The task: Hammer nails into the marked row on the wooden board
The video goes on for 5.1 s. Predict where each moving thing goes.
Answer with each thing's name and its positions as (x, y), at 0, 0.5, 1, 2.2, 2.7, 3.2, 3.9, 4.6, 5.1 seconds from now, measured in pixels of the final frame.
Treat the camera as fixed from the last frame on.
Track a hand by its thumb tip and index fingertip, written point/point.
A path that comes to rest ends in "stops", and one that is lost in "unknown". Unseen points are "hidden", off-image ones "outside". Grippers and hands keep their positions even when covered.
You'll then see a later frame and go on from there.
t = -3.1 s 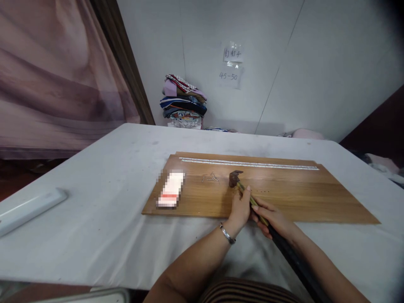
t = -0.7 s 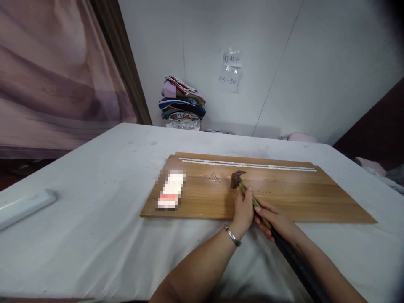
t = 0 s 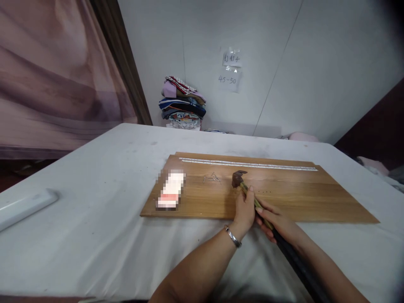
claw hammer with yellow and black handle: (273, 230) (272, 229) (260, 225) (208, 225) (207, 224) (207, 222) stops
left hand: (251, 187)/(254, 194) (250, 187)/(253, 191) (249, 181)/(248, 186) (231, 187)/(228, 194) (233, 184)/(229, 190) (235, 185)/(230, 191) (235, 186)/(229, 191) stops
right hand: (255, 208)/(248, 195) (255, 207)/(247, 195) (249, 209)/(243, 188) (235, 248)/(228, 251) (234, 247)/(227, 249) (233, 245)/(225, 246) (233, 242)/(224, 242) stops

